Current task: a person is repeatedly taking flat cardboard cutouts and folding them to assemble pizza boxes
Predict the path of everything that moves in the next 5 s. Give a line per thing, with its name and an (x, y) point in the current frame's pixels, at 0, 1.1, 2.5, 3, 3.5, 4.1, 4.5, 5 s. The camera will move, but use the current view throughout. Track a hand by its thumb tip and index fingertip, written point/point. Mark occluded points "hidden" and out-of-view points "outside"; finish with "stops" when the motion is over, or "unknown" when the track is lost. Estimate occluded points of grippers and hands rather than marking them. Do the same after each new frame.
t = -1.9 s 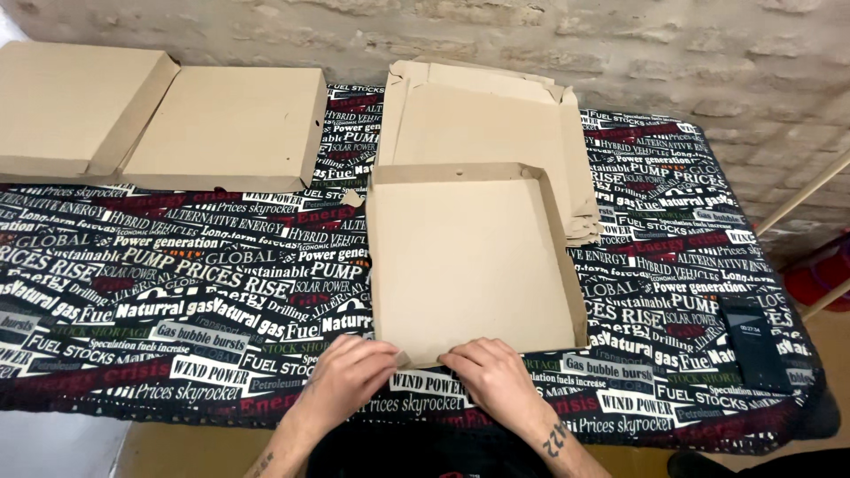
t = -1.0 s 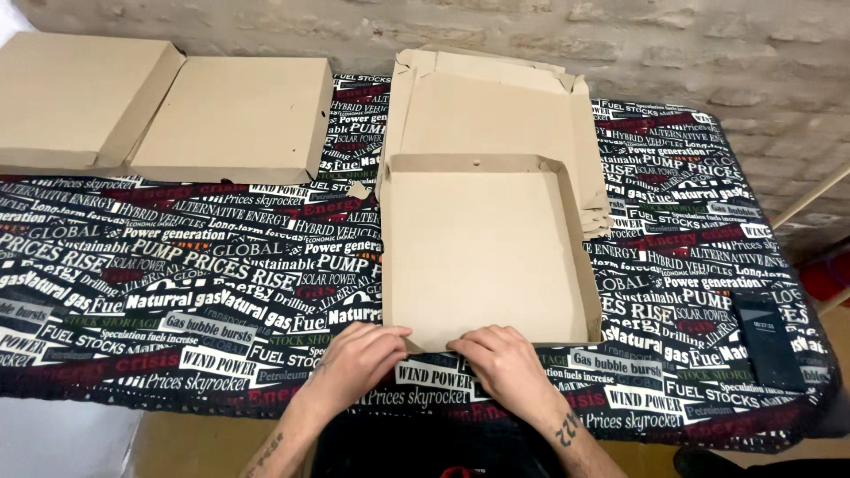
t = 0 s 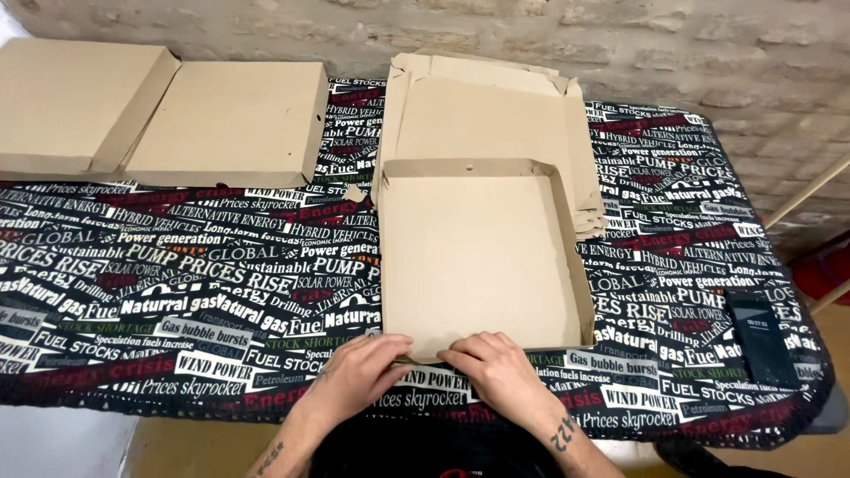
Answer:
cardboard pizza box lid with side hole: (481, 256) (475, 259) (316, 303) (171, 304) stops
cardboard pizza box base cutout: (487, 125) (487, 125) (487, 125) (495, 140) (492, 130) (486, 212) (472, 241) (461, 239)
left hand: (413, 372)/(412, 348) (384, 361)/(381, 353) (189, 387)/(192, 376) (52, 394)/(58, 364) unknown
right hand: (468, 366)/(441, 354) (459, 363)/(450, 347) (542, 333)/(542, 309) (532, 249)/(533, 229) (514, 209)/(506, 198) (543, 280)/(532, 274) (502, 341)/(484, 331) (567, 319)/(555, 273)

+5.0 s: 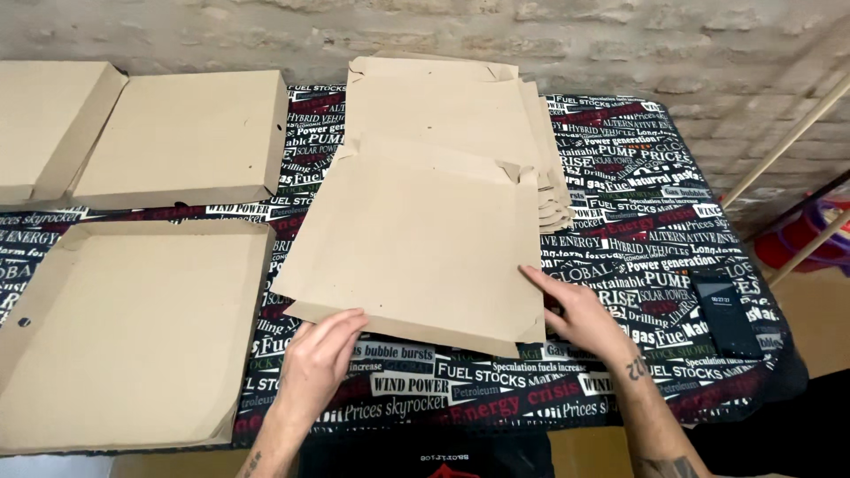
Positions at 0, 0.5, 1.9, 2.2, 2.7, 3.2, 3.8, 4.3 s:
cardboard pizza box base cutout: (420, 242) (426, 292) (434, 314) (428, 317) (425, 326) (424, 329) (432, 329) (438, 335)
left hand: (359, 335)/(367, 319) (384, 423)/(396, 398) (481, 207)/(488, 200) (483, 214)/(489, 206) (400, 237)/(413, 214) (266, 437)/(225, 388) (362, 465)/(324, 395) (354, 437)/(339, 436)
right hand: (537, 311)/(523, 266) (542, 307)/(535, 307) (527, 205)/(524, 202) (512, 215)/(508, 207) (519, 241)/(512, 217) (525, 246)/(528, 220) (528, 260)/(517, 244) (524, 273)/(517, 262)

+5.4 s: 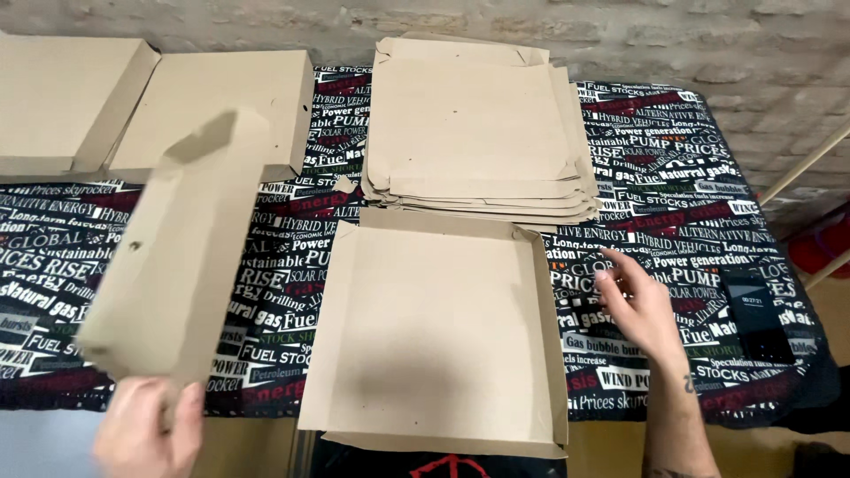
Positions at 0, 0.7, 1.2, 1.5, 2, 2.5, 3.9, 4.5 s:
cardboard pizza box lid with side hole: (183, 252) (492, 252) (469, 333) (456, 333) (451, 333) (447, 334) (440, 312) (438, 317)
left hand: (195, 385)/(186, 388) (283, 392)/(331, 339) (343, 461)/(337, 403) (333, 437)/(324, 424) unknown
right hand: (599, 275)/(600, 249) (600, 400)/(610, 355) (569, 443)/(586, 402) (550, 443)/(564, 407) (547, 440)/(563, 409) (549, 448)/(559, 413) (533, 405)/(557, 357) (533, 223)/(543, 244)

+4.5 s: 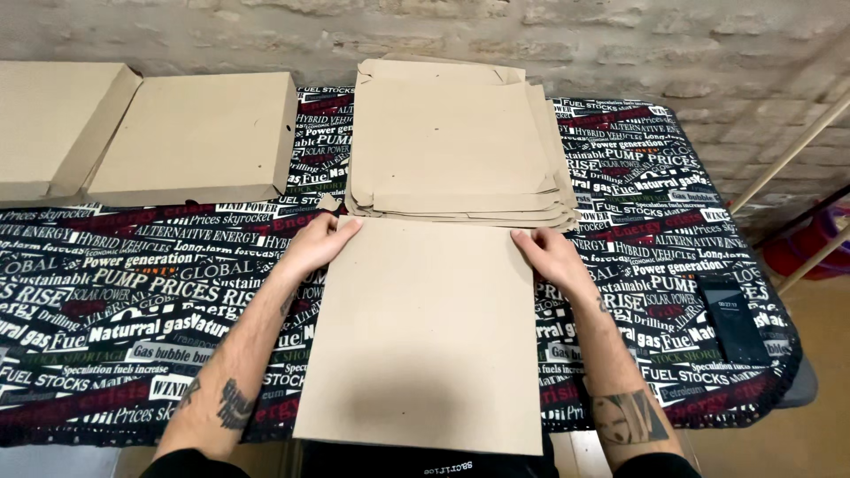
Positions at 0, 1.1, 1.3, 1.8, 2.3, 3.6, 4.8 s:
cardboard pizza box lid with side hole: (425, 328) (430, 322) (431, 321) (431, 321) (426, 323) (209, 132) (178, 111)
left hand: (363, 221)/(343, 231) (352, 215)/(350, 225) (350, 212)/(352, 223) (348, 208)/(349, 207) (340, 206)/(348, 207) (79, 170)/(106, 179) (391, 201)/(387, 183)
right hand: (515, 232)/(526, 252) (526, 220)/(524, 232) (524, 221)/(524, 231) (520, 219)/(524, 221) (510, 233)/(510, 223) (519, 233)/(504, 227) (500, 242)/(501, 227)

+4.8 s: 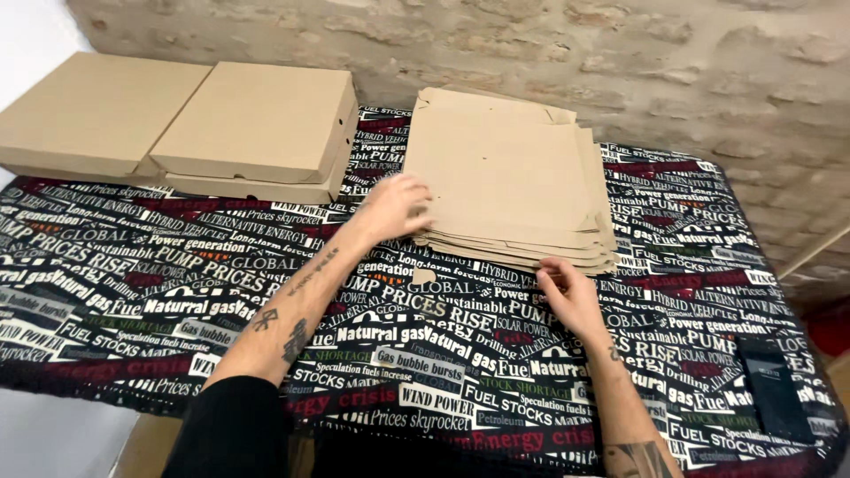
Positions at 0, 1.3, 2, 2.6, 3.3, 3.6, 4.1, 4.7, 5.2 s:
cardboard pizza box cutout with pinholes: (491, 162) (493, 162) (505, 184) (504, 187) (505, 183) (503, 183) (504, 174) (485, 199) (504, 192)
left hand: (437, 222)/(435, 204) (470, 242)/(476, 223) (426, 276)/(431, 240) (424, 243)/(429, 240) (442, 253)/(452, 231) (417, 238)/(435, 227) (436, 188)/(438, 187) (471, 269)/(470, 260) (437, 250)/(440, 226)
right hand: (539, 275)/(540, 261) (526, 246)/(523, 225) (547, 252)/(540, 248) (543, 255)/(538, 249) (536, 259)/(526, 250) (541, 261)/(529, 258) (556, 244)/(544, 236) (534, 256)/(537, 236) (579, 262)/(593, 263)

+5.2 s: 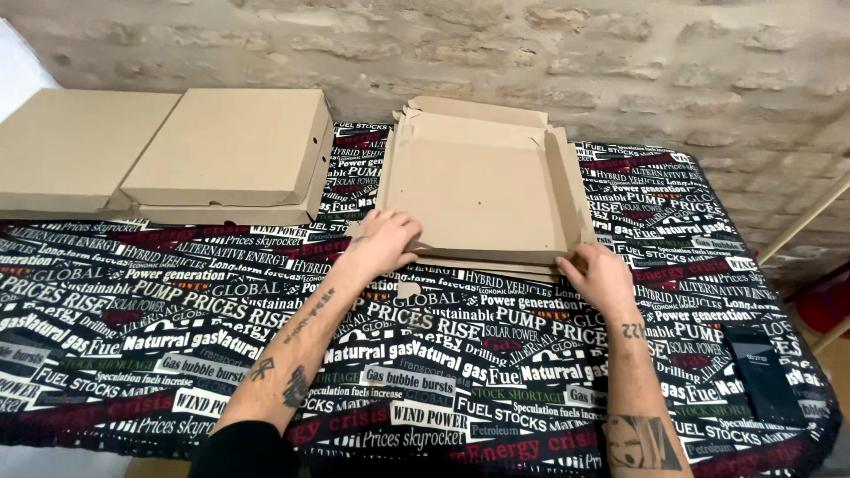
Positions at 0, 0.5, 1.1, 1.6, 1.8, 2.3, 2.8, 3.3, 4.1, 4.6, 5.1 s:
left hand: (417, 262)/(417, 238) (415, 247)/(413, 241) (408, 245)/(434, 233) (405, 239)/(400, 231) (425, 250)/(412, 250) (374, 275)/(386, 254) (380, 248)/(392, 241) (389, 236)/(392, 228) (381, 276)/(397, 242) (398, 255)/(396, 250) (408, 256)/(408, 252)
right hand: (558, 263)/(572, 263) (548, 257)/(558, 242) (532, 257)/(525, 250) (571, 238)/(592, 211) (526, 253)/(529, 233) (538, 258)/(526, 250) (536, 268)/(525, 265) (578, 233)/(577, 217) (523, 259)/(520, 253) stops

